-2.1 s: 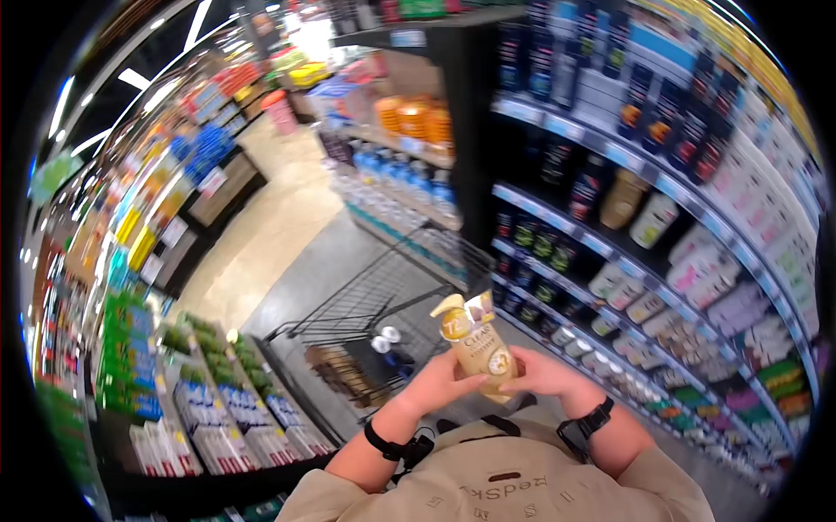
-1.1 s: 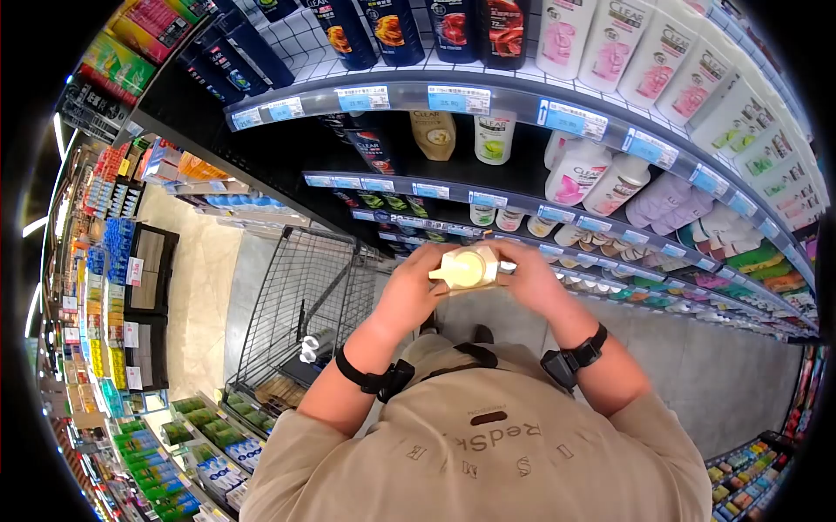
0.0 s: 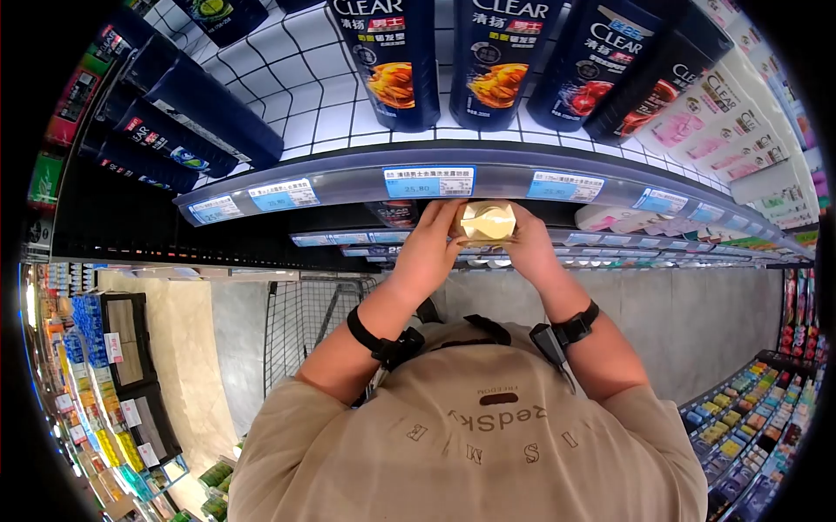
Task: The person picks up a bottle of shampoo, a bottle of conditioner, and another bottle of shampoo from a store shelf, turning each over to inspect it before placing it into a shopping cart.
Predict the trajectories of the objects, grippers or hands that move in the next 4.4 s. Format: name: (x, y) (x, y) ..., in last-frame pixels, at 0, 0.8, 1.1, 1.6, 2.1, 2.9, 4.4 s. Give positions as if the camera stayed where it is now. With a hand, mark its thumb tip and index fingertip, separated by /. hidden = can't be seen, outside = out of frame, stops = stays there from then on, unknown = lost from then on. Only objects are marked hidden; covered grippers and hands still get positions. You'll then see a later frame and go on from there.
gold CLEAR pump bottle: (485, 223) (471, 210) (464, 208) stops
left hand: (463, 236)/(461, 194) (457, 236)/(437, 196) (454, 241)/(429, 194) (453, 250)/(430, 205) (430, 321)/(431, 301) (404, 421)/(398, 408) (337, 516)/(334, 510)
right hand: (494, 230)/(491, 201) (473, 223)/(479, 204) (470, 221)/(477, 202) (481, 218)/(485, 192) (560, 277)/(553, 271) (529, 322)/(523, 318) (380, 478)/(376, 469)

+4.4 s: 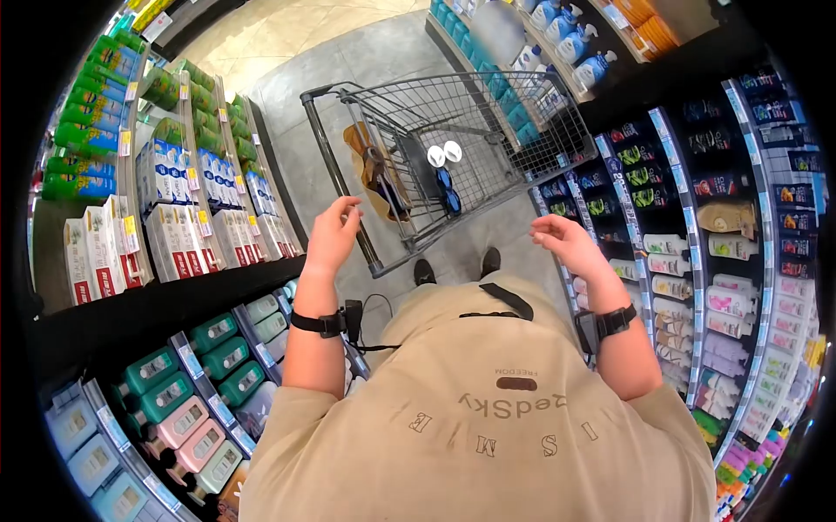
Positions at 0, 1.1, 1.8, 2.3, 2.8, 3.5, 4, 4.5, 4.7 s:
white and green CLEAR pump bottle with promo sticker: (453, 151) (453, 151) (453, 151) (457, 147) (479, 149) (498, 143) (453, 170) (509, 213) (544, 211)
left hand: (355, 207)/(358, 200) (394, 152)/(396, 148) (449, 152)/(440, 147) (463, 151)/(453, 157) (477, 146)/(475, 154) (482, 143)/(480, 143) (404, 146)/(404, 148) (486, 185)/(469, 151) (538, 230)/(536, 201)
right hand: (537, 233)/(534, 225) (519, 149)/(514, 148) (487, 145)/(482, 150) (481, 164)/(476, 171) (496, 153)/(491, 165) (521, 132)/(506, 141) (496, 183)/(474, 181) (521, 269)/(501, 234) (549, 264)/(534, 228)

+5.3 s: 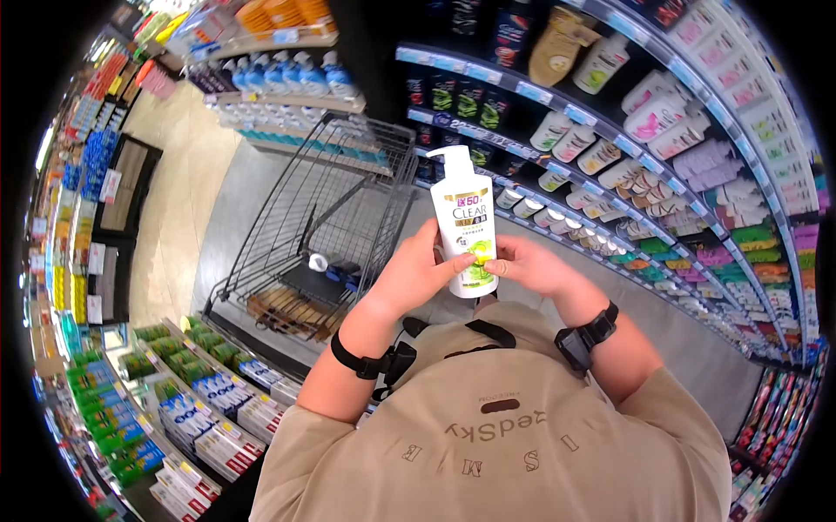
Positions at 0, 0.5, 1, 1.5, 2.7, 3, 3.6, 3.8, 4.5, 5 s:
white and green CLEAR pump bottle with promo sticker: (465, 226) (596, 166) (618, 144) (627, 103) (602, 81) stops
left hand: (470, 254)/(457, 225) (592, 196)/(578, 165) (608, 163)/(602, 136) (607, 102)/(616, 80) (592, 94)/(587, 78) (581, 92)/(581, 75) (577, 115)/(582, 89) (524, 135)/(532, 113) (376, 216)/(375, 195) (286, 324)/(282, 309)
right hand: (485, 263)/(469, 247) (597, 207)/(584, 180) (616, 167)/(612, 147) (620, 110)/(622, 88) (603, 99)/(609, 93) (606, 106)/(609, 95) (606, 128)/(603, 107) (599, 154)/(591, 141) (546, 180)/(537, 180) (439, 228)/(432, 226)

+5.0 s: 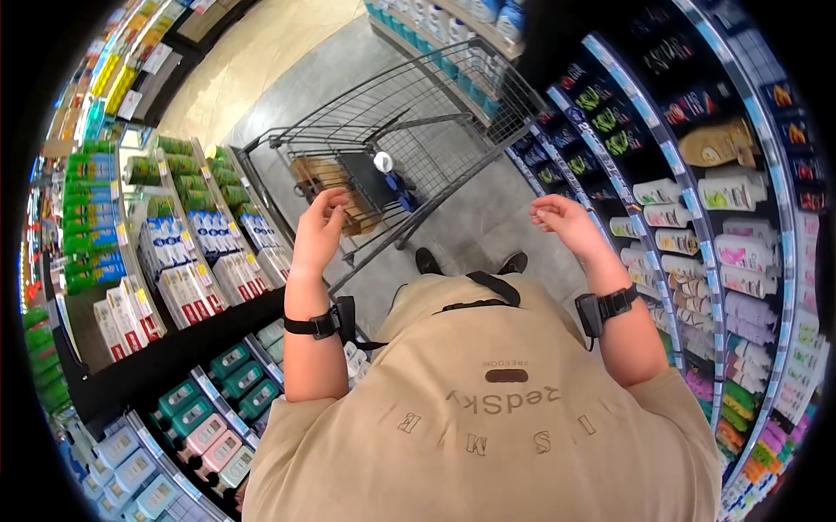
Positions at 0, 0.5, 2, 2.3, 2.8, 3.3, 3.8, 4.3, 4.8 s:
white and green CLEAR pump bottle with red tag: (384, 163) (384, 163) (384, 163) (384, 163) (386, 156) (395, 143) (386, 141) (338, 174) (350, 194)
left hand: (339, 205)/(343, 188) (285, 235)/(286, 221) (359, 161)/(358, 155) (378, 161)/(366, 160) (392, 158)/(379, 163) (387, 150)/(381, 152) (359, 152)/(356, 145) (295, 183)/(290, 163) (309, 198)/(289, 156)
right hand: (539, 210)/(532, 203) (440, 194)/(437, 187) (395, 139)/(396, 144) (395, 161)/(394, 162) (391, 169)/(393, 161) (398, 144)/(407, 149) (402, 117)/(401, 129) (377, 169)/(368, 171) (392, 230)/(376, 209)

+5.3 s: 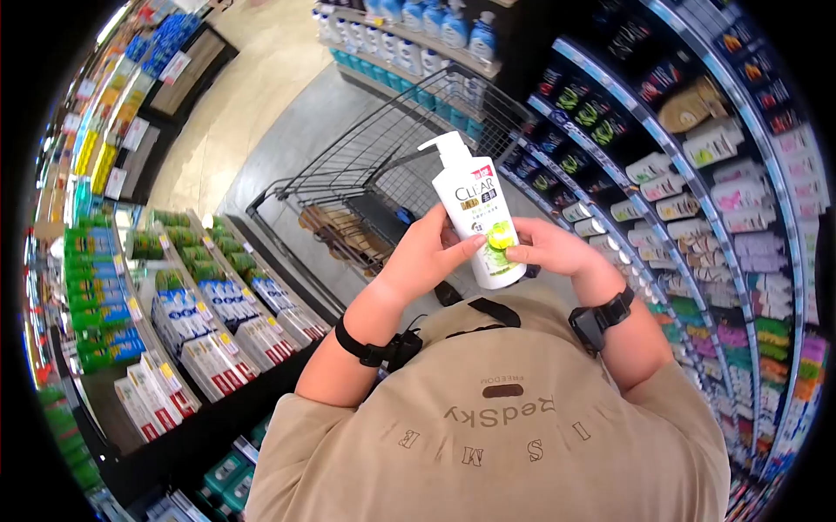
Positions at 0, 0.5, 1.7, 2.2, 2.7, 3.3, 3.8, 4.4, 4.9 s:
white and green CLEAR pump bottle with red tag: (478, 215) (604, 232) (701, 259) (719, 219) (727, 187) (732, 177) (727, 175) (724, 177) (729, 185)
left hand: (482, 238)/(471, 209) (618, 253)/(607, 226) (730, 252)/(731, 234) (746, 226)/(750, 211) (746, 196)/(755, 184) (745, 184)/(752, 171) (743, 179)/(744, 166) (744, 168)/(742, 156) (754, 188)/(753, 173)
right hand: (505, 253)/(484, 232) (618, 269)/(602, 247) (704, 284)/(702, 260) (720, 237)/(724, 215) (735, 229)/(743, 204) (731, 217)/(739, 193) (732, 219)/(738, 195) (729, 231)/(734, 209) (731, 248)/(736, 226)

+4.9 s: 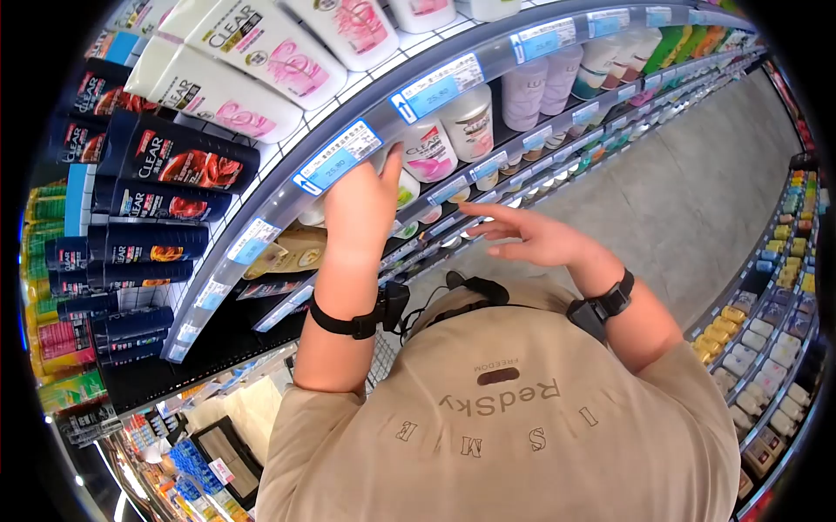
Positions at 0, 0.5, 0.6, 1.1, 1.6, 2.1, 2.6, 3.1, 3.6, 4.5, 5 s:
white and green CLEAR pump bottle with red tag: (400, 184) (403, 186) (405, 186) (382, 181) (382, 181) (382, 181) (382, 181) (382, 181) (382, 181) (382, 181) hidden
left hand: (396, 149)/(367, 141) (417, 135)/(382, 117) (417, 135)/(381, 116) (409, 165)/(376, 134) (371, 331)/(350, 314) (356, 434)/(346, 425) (363, 504)/(357, 498) outside outside (382, 494)/(379, 491) (394, 435)/(395, 435)
right hand: (494, 251)/(465, 204) (540, 257)/(520, 214) (543, 258)/(524, 216) (553, 259)/(533, 223) (547, 267)/(521, 249) (499, 316)/(472, 309) (442, 409)/(422, 402) (410, 479)/(398, 474) (402, 497)/(392, 491) (361, 463)/(362, 458) (384, 433)/(390, 427)

